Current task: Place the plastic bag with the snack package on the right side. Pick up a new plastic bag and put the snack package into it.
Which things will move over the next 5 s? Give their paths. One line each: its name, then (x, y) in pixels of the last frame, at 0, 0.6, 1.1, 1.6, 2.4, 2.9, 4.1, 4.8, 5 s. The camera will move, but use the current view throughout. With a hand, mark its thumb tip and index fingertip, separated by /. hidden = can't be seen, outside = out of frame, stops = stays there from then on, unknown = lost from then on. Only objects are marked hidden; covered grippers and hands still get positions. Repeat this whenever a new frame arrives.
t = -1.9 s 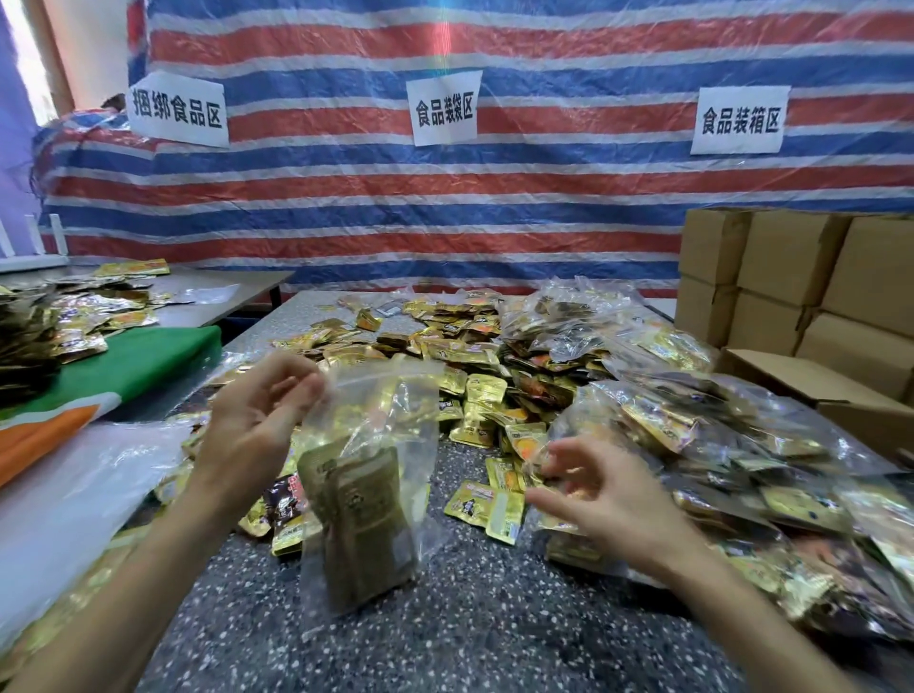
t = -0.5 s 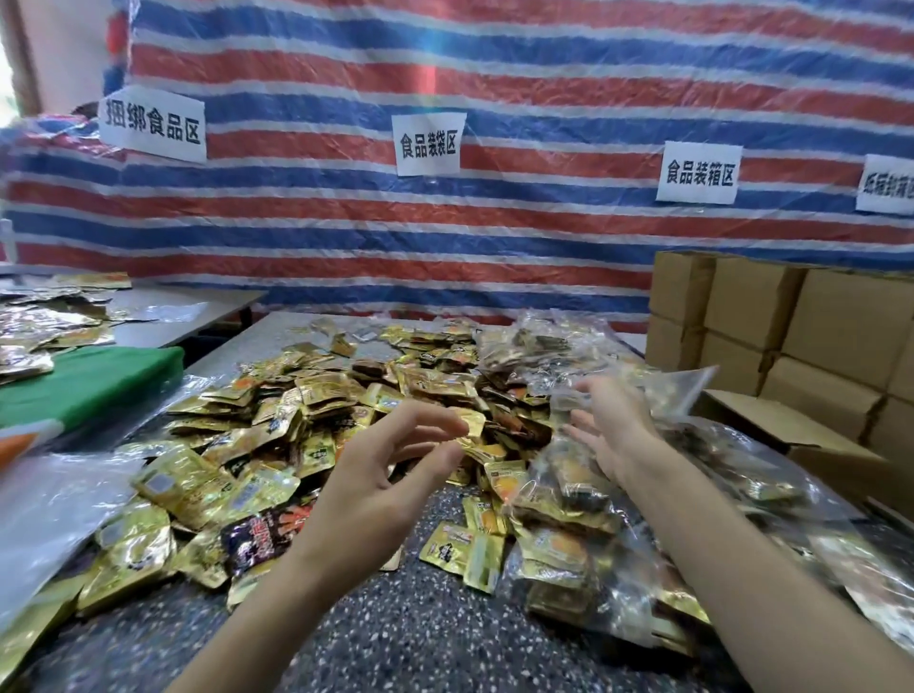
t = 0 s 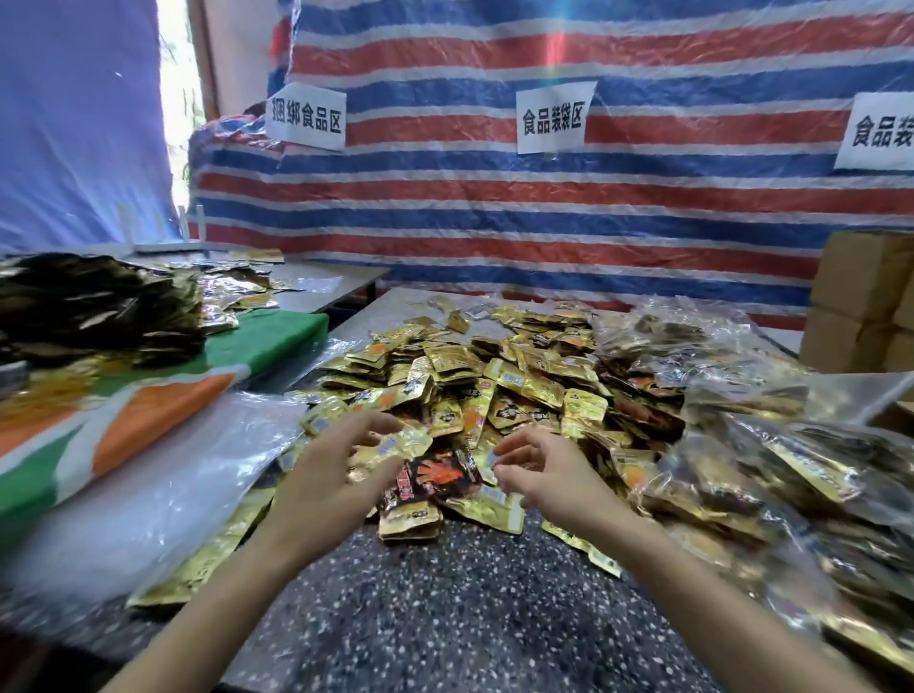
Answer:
clear zip bag: hidden (189, 465) (396, 420) (480, 516) (450, 558) (514, 507) (492, 528) (502, 542) (503, 558)
gold snack packet bundle: hidden hidden hidden hidden hidden hidden hidden (584, 406) (533, 449)
left hand: (406, 462)/(411, 430) (219, 482)/(219, 506) (319, 460)/(335, 471) (431, 565)/(460, 567) (563, 552)/(533, 540) (489, 525)/(483, 536) (439, 486)/(441, 502) (454, 474)/(459, 501) (455, 480)/(458, 508)
right hand: (497, 465)/(496, 453) (447, 520)/(451, 492) (481, 489)/(477, 481) (567, 472)/(537, 493) (507, 532)/(532, 550) (585, 492)/(593, 525) (510, 458)/(517, 468) (584, 424)/(566, 400) (536, 473)/(522, 433)

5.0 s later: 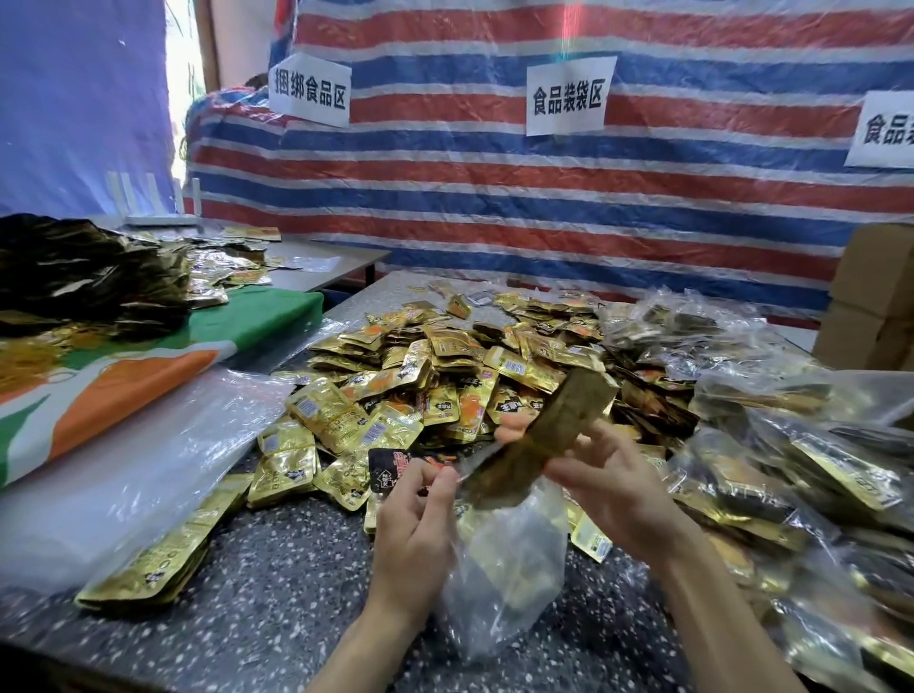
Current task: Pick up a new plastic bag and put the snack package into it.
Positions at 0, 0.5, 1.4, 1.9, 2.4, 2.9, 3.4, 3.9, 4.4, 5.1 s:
clear zip bag: (503, 560) (522, 477) (510, 463) (511, 469) (508, 467) (506, 463) (505, 468) (512, 470) (509, 480) (504, 487)
gold snack packet bundle: (540, 440) (543, 442) (509, 490) (494, 498) (496, 494) (493, 485) (501, 496) (504, 496) (498, 494) (486, 502)
gold snack packet bundle: hidden hidden (585, 401) (585, 401) (585, 406) (582, 406) (582, 387) (578, 415) (549, 394) (518, 421)
left hand: (451, 471)/(453, 502) (505, 476)/(489, 445) (447, 432)/(445, 418) (445, 429)/(442, 416) (439, 420)/(439, 415) (455, 431)/(439, 419) (436, 426)/(433, 413) (444, 427)/(446, 415) (449, 427)/(447, 416) (450, 426)/(453, 411)
right hand: (543, 466)/(527, 422) (568, 437)/(563, 403) (531, 428)/(550, 399) (533, 437)/(541, 432) (546, 450)/(561, 432) (560, 439)/(551, 425) (585, 376)/(582, 371) (601, 404)/(584, 404) (549, 390)/(564, 297) (523, 414)/(526, 365)

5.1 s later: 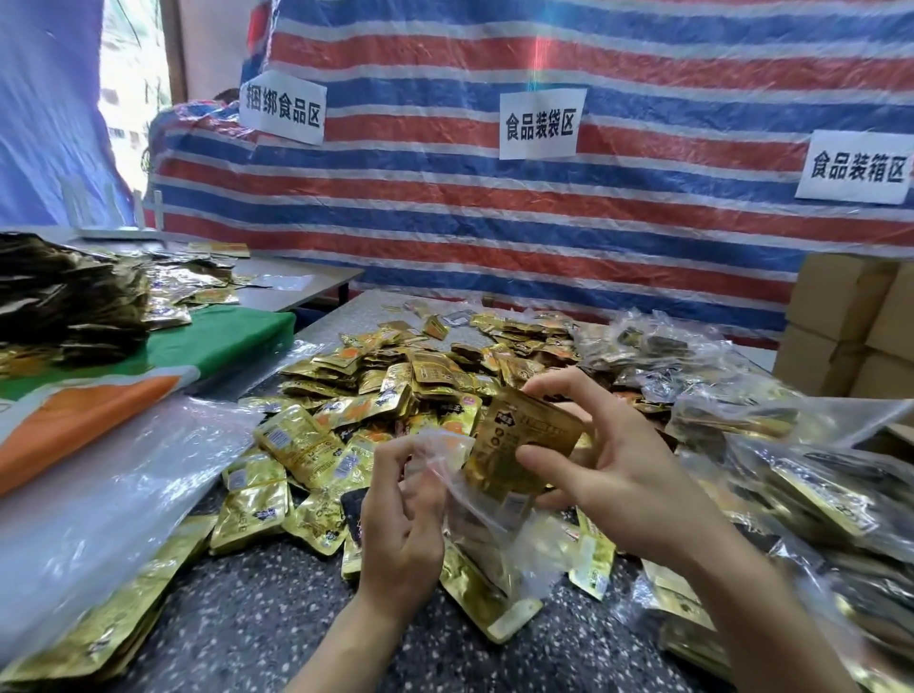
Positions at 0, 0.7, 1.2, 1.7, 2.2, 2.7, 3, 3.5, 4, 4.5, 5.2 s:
clear zip bag: (497, 529) (507, 529) (492, 464) (506, 459) (519, 442) (520, 463) (525, 494) (529, 510) (510, 487) (482, 470) (496, 465)
gold snack packet bundle: (478, 546) (485, 557) (464, 476) (458, 500) (467, 493) (486, 521) (481, 524) (490, 539) (479, 523) (449, 521) (450, 518)
gold snack packet bundle: (514, 460) (521, 486) (513, 484) (533, 519) (540, 498) (555, 520) (548, 551) (531, 564) (535, 546) (502, 550) (515, 547)
left hand: (439, 464)/(441, 447) (480, 493)/(470, 448) (430, 433)/(411, 428) (445, 392)/(435, 402) (420, 360)/(438, 380) (445, 379)/(459, 402) (455, 389)/(471, 409) (455, 398)/(465, 408) (440, 381)/(453, 395) (398, 371)/(415, 383) (390, 372)/(410, 384)
right hand: (516, 449)/(519, 399) (512, 476)/(508, 418) (553, 442)/(547, 432) (572, 373)/(561, 374) (606, 374)/(590, 381) (577, 379)/(580, 360) (474, 394)/(466, 351) (457, 407)/(470, 414) (470, 411)/(473, 413) (521, 424)/(515, 429) (577, 437)/(588, 449)

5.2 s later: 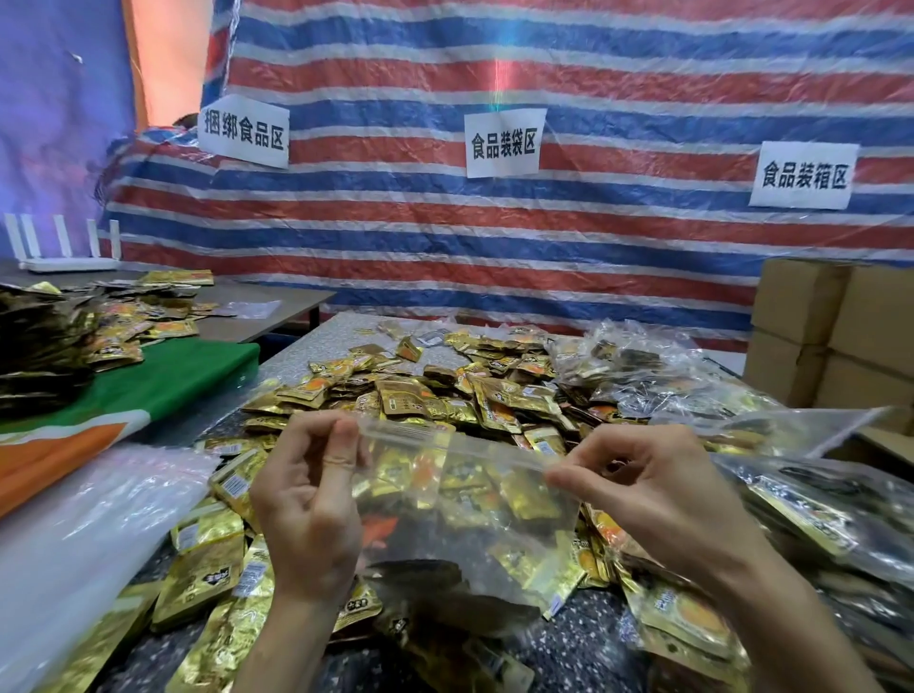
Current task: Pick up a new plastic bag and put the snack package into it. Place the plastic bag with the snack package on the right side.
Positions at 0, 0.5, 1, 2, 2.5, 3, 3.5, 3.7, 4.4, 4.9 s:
clear zip bag: (454, 526) (439, 522) (549, 545) (810, 464) (847, 515) stops
clear zip bag with red seal: hidden hidden hidden hidden hidden (26, 564) (84, 531) (199, 454) (396, 580) (450, 606)
gold snack packet bundle: (411, 582) (399, 569) (456, 576) hidden hidden hidden hidden hidden hidden hidden
gold snack packet bundle: (483, 612) (463, 604) (515, 578) (711, 465) stops
left hand: (342, 418)/(364, 431) (300, 414)/(322, 426) (389, 380)/(412, 394) (498, 490)/(520, 479) (325, 544)/(334, 526) (76, 607)/(82, 606) (61, 556)/(68, 552) (105, 519)/(129, 467) (346, 633)/(380, 640) (490, 631)/(476, 629)
right hand: (545, 479)/(558, 489) (593, 471)/(633, 499) (456, 585)/(438, 552) (733, 452)/(746, 436) (473, 503)/(486, 471) (404, 632)/(402, 632) outside/(386, 640) (371, 690)/(385, 633) (464, 589)/(462, 609) (466, 590)/(474, 634)

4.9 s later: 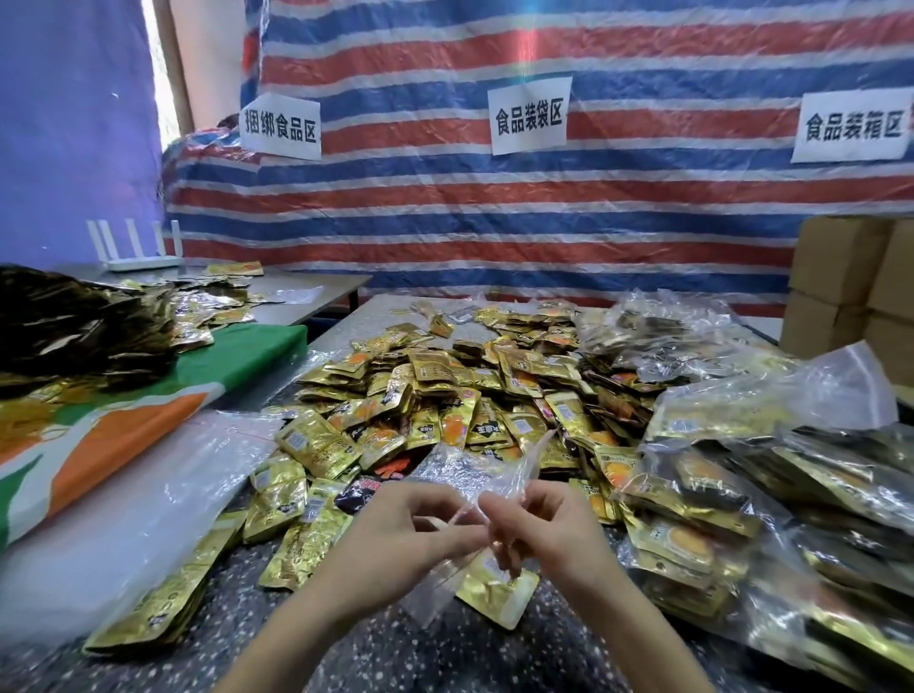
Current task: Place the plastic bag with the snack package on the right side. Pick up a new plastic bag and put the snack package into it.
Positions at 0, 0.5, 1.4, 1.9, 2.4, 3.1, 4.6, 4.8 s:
clear zip bag with red seal: (464, 514) (448, 491) (460, 498) (456, 494) (440, 499) (505, 474) (455, 470) (453, 471)
gold and orange snack packet bundle: hidden hidden (539, 424) (555, 392) (465, 471) (498, 476) (429, 495) (427, 494)
left hand: (495, 532)/(486, 534) (410, 432)/(400, 457) (436, 445)/(433, 462) (442, 445)/(435, 462) (443, 427)/(457, 451) (499, 510)/(471, 417) (374, 393)/(379, 389) (378, 397)/(385, 394)
right hand: (475, 501)/(483, 536) (521, 444)/(557, 494) (543, 436)/(540, 441) (619, 388)/(602, 382) (473, 459)/(470, 418) (529, 407)/(519, 436) (493, 448)/(497, 433) (480, 423)/(503, 431)

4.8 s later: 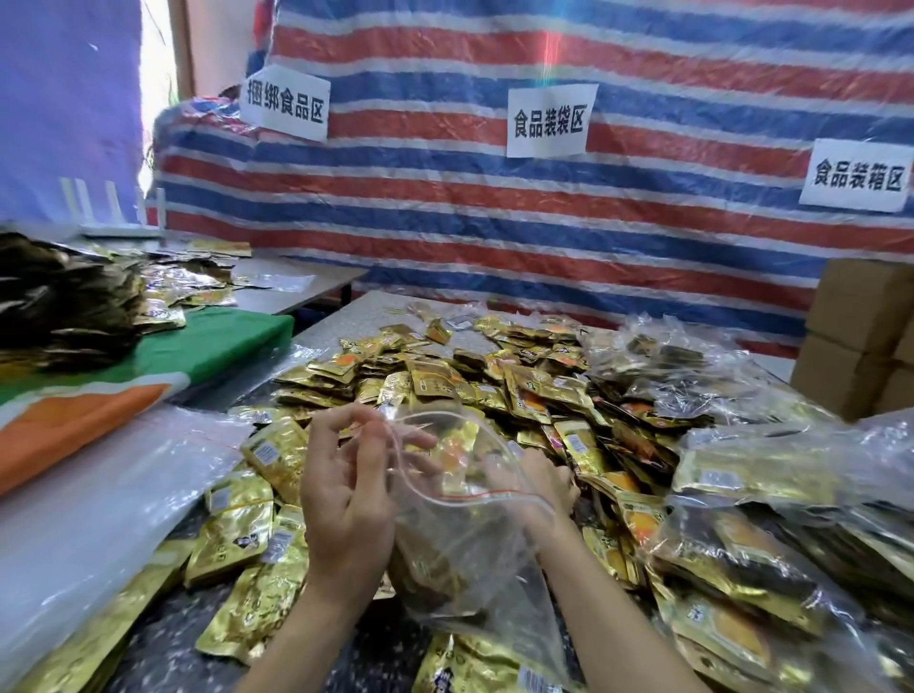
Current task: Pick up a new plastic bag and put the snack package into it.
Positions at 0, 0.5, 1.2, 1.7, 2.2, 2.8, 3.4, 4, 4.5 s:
clear zip bag with red seal: (468, 532) (475, 539) (484, 564) (489, 549) (488, 553) (528, 500) (557, 506) (563, 501) (554, 519)
gold and orange snack packet bundle: (433, 560) (436, 568) (448, 573) (443, 562) (454, 571) (518, 534) (562, 537) (566, 537) (562, 548)
gold snack packet bundle with black logo: hidden (543, 412) (477, 446) (514, 419) (502, 498) (513, 552) (527, 573) (525, 564) (519, 568)
left hand: (379, 423)/(388, 421) (393, 427)/(402, 423) (395, 428)/(407, 429) (398, 426)/(406, 430) (408, 435)/(413, 432) (449, 396)/(458, 392) (472, 412)/(473, 414) (489, 405)/(485, 402) (481, 410)/(488, 402)
right hand: (486, 452)/(508, 462) (534, 415)/(550, 409) (490, 437)/(479, 403) (530, 422)/(533, 385) (508, 502)/(497, 458) (600, 448)/(604, 379) (673, 419)/(660, 406) (613, 390)/(648, 339) (474, 412)/(484, 404)

